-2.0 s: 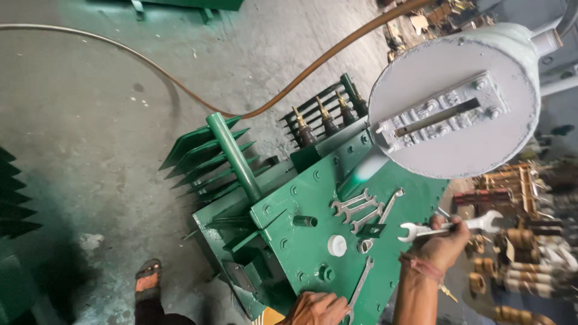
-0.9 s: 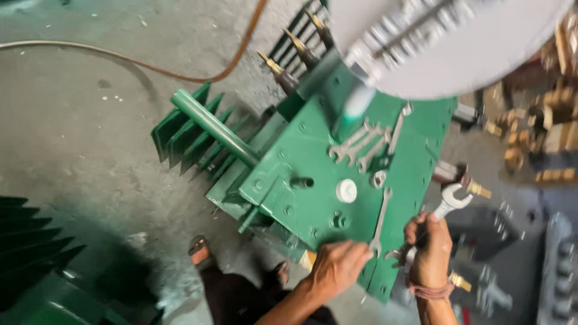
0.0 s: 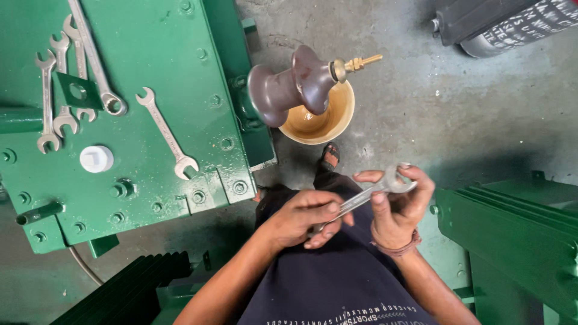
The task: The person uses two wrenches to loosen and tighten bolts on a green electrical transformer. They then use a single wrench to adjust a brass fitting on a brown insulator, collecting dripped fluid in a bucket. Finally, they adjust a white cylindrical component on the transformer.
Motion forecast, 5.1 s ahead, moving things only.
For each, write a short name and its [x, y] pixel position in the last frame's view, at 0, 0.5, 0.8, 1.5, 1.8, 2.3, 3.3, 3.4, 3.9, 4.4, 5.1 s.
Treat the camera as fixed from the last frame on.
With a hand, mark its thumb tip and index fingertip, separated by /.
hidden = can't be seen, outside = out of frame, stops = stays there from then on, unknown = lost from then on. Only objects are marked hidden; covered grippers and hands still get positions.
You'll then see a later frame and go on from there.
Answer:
large silver open-ended wrench: [359, 200] [498, 137] [455, 55] [336, 1] [334, 6] [335, 14] [373, 108] [365, 117] [367, 96] [360, 90] [351, 108]
left hand: [336, 206]/[344, 222] [328, 113]/[320, 74] [333, 107]/[322, 50] [337, 91]/[325, 61] [336, 92]/[326, 64] [337, 95]/[328, 63] [336, 93]/[327, 60] [334, 94]/[326, 60] [334, 94]/[325, 61] [334, 96]/[325, 60] [338, 88]/[329, 60]
right hand: [374, 192]/[397, 174] [564, 96]/[547, 78] [478, 24]/[474, 10] outside outside outside [381, 94]/[376, 125] [373, 112]/[374, 140] [362, 87]/[374, 108] [356, 83]/[367, 99] [330, 162]/[344, 129]

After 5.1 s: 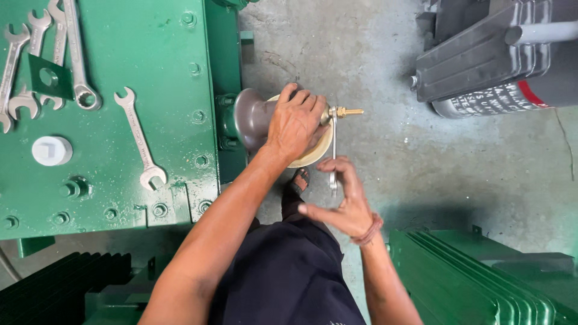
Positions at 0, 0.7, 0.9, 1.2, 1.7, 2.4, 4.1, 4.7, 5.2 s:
large silver open-ended wrench: [334, 152] [341, 143] [334, 153] [350, 82] [329, 73] [311, 85] [330, 79] [336, 66] [344, 115]
right hand: [305, 198]/[325, 170] [353, 143]/[341, 155] [311, 195]/[324, 196] [350, 52]/[359, 58] [316, 69]/[327, 65] [295, 92]/[298, 74] [285, 68]/[304, 57] [312, 81]/[344, 75] [334, 103]/[342, 121]

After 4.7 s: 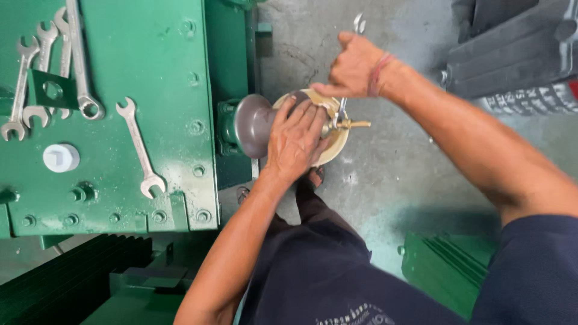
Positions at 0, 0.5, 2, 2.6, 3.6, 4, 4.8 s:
large silver open-ended wrench: [350, 70] [359, 121] [351, 120] [354, 112] [352, 106] stops
left hand: [326, 140]/[325, 107] [327, 141]/[334, 114] [327, 133]/[332, 107] [327, 143]/[330, 115] [324, 148]/[328, 116] [325, 148]/[328, 114] [327, 146]/[331, 120]
right hand: [323, 86]/[359, 80] [349, 108]/[357, 127] [350, 104]/[345, 122] [336, 102]/[356, 115] [329, 103]/[354, 109] stops

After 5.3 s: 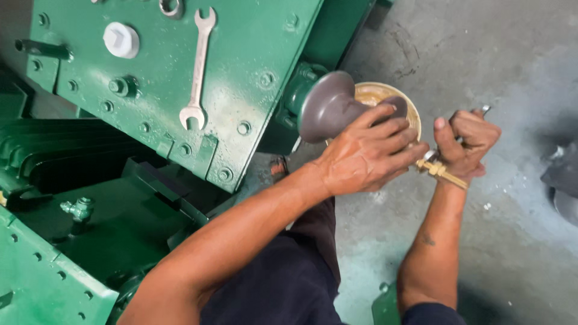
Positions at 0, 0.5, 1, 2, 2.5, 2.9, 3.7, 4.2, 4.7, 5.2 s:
large silver open-ended wrench: [458, 135] [448, 260] [310, 245] [315, 138] hidden hidden outside outside outside [282, 32]
left hand: [404, 169]/[425, 147] [392, 252]/[412, 207] [292, 243]/[294, 237] [209, 134]/[207, 125] [214, 142]/[210, 132] [197, 114]/[194, 107] [237, 122]/[231, 115] [239, 129]/[230, 112] [245, 124]/[237, 120] [234, 122]/[233, 123]
right hand: [431, 124]/[449, 145] [479, 240]/[450, 261] [309, 243]/[309, 237] [307, 128]/[310, 126] [318, 149]/[317, 153] unknown

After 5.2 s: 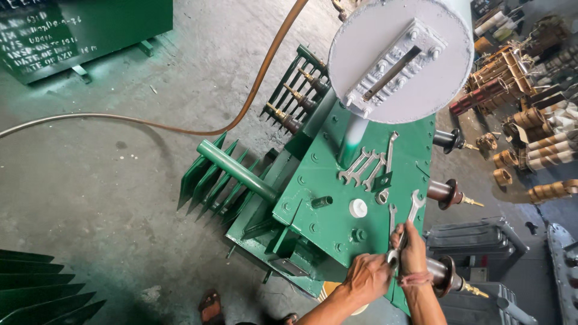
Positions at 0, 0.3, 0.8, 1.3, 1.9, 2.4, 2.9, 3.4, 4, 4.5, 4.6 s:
large silver open-ended wrench: [406, 228] [403, 238] [414, 242] [411, 245] [410, 245] [419, 244] [404, 276] [400, 277] [399, 273] [392, 277] [391, 277]
left hand: [392, 269]/[389, 270] [389, 277]/[389, 274] [398, 283]/[398, 281] [399, 283]/[397, 281] [396, 284]/[395, 282] [395, 270]/[394, 267] [374, 188]/[369, 174] [364, 211]/[369, 197] [363, 215]/[369, 201] stops
right hand: [410, 221]/[399, 230] [408, 232]/[398, 242] [414, 234]/[411, 250] [411, 236]/[410, 253] [410, 236]/[408, 253] [422, 236]/[414, 249] [406, 270]/[399, 284] [399, 269]/[392, 283] [397, 268]/[390, 283] [391, 268]/[383, 285] [390, 267]/[382, 285]

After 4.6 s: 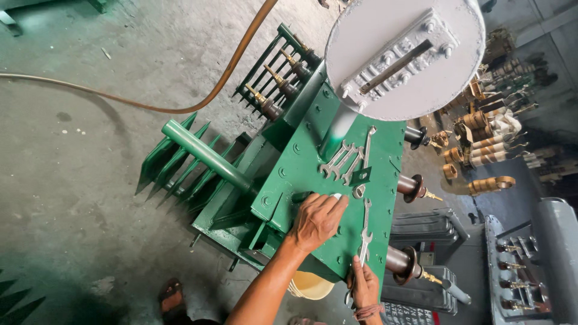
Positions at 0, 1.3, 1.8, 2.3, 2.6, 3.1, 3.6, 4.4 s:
large silver open-ended wrench: [359, 268] [368, 136] [371, 179] [373, 212] [374, 229] [350, 253] [332, 251] [200, 285]
left hand: [337, 209]/[345, 196] [336, 238]/[340, 227] [337, 238]/[341, 227] [326, 221]/[327, 210] [329, 228]/[328, 221] [202, 259]/[191, 255] [186, 167]/[183, 165] [302, 33]/[309, 22]
right hand: [358, 259]/[350, 275] [382, 125]/[369, 131] unknown

